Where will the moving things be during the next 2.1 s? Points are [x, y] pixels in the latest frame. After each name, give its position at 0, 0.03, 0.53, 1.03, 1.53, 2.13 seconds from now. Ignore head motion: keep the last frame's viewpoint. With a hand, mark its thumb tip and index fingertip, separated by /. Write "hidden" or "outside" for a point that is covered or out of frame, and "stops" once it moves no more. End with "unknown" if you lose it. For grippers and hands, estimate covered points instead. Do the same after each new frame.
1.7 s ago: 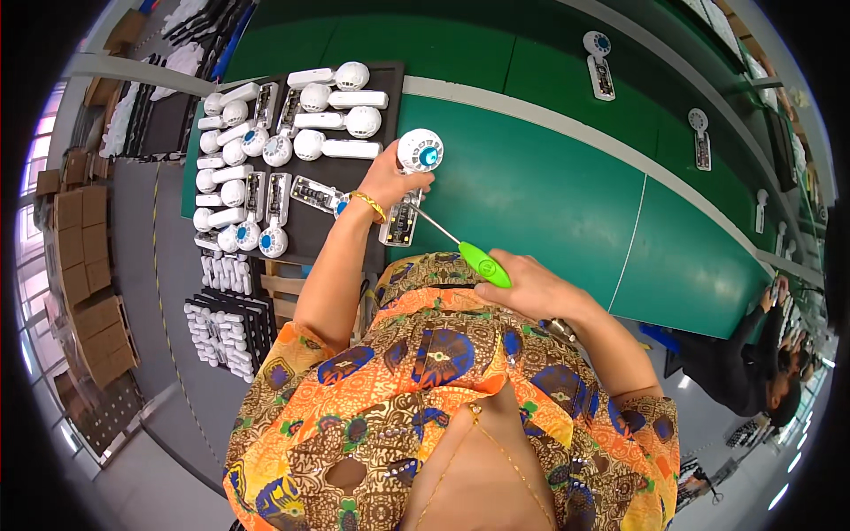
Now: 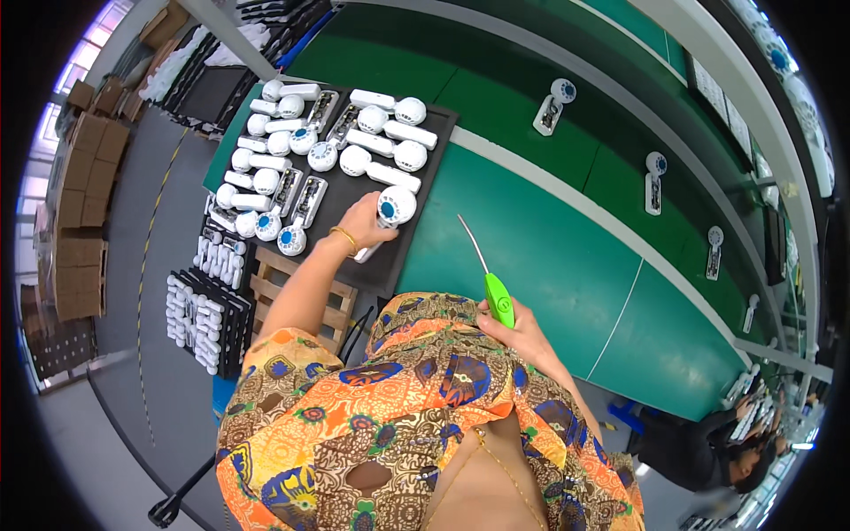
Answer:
white handheld fan with blue center: [384, 223] [389, 222] [434, 221] stops
green-handled screwdriver: [490, 279] [489, 279] [490, 280] [495, 269] [490, 273] [474, 293]
left hand: [393, 230]/[389, 203] [399, 229]/[394, 201] [448, 221]/[436, 196] [448, 223]/[434, 200] [446, 227]/[433, 203] [450, 225]/[447, 213]

